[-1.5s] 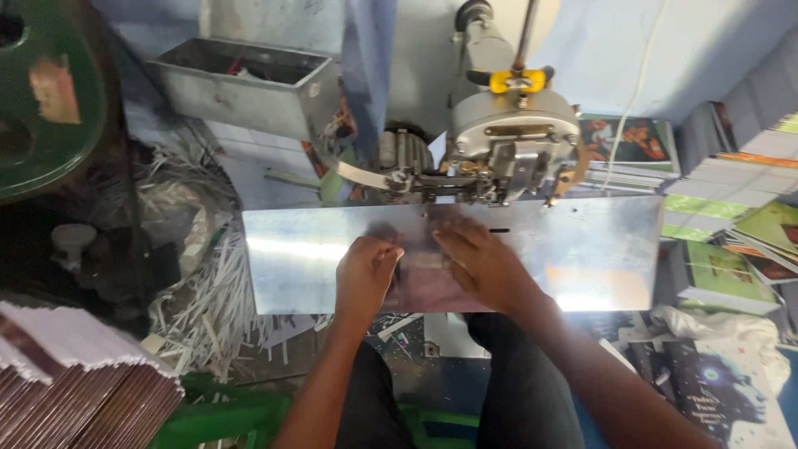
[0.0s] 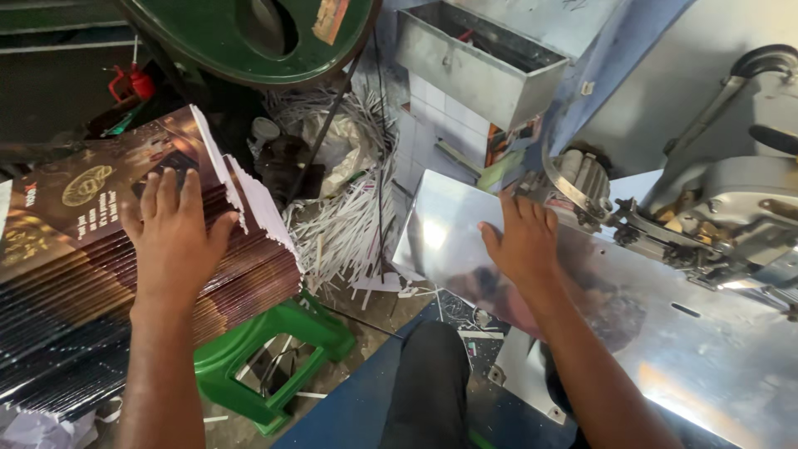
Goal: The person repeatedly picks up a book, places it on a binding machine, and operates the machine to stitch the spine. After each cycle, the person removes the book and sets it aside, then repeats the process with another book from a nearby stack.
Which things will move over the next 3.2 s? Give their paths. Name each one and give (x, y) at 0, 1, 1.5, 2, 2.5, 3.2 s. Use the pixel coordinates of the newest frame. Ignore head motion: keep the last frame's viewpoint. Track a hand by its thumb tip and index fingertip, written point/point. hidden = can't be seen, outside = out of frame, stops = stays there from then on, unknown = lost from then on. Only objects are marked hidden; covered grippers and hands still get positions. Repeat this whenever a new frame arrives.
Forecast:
book with brown and blue printed cover: (44, 212) (43, 244) (126, 237) (185, 226) (199, 229) (254, 215)
left hand: (234, 215)/(190, 170) (212, 222)/(210, 202) (311, 243)/(316, 214) (311, 174)/(302, 147) (303, 160)/(285, 155) (336, 157)/(315, 148)
right hand: (482, 226)/(503, 191) (470, 217)/(492, 190) (331, 189)/(319, 194) (391, 196)/(383, 176) (401, 193)/(396, 178) (452, 246)/(440, 246)

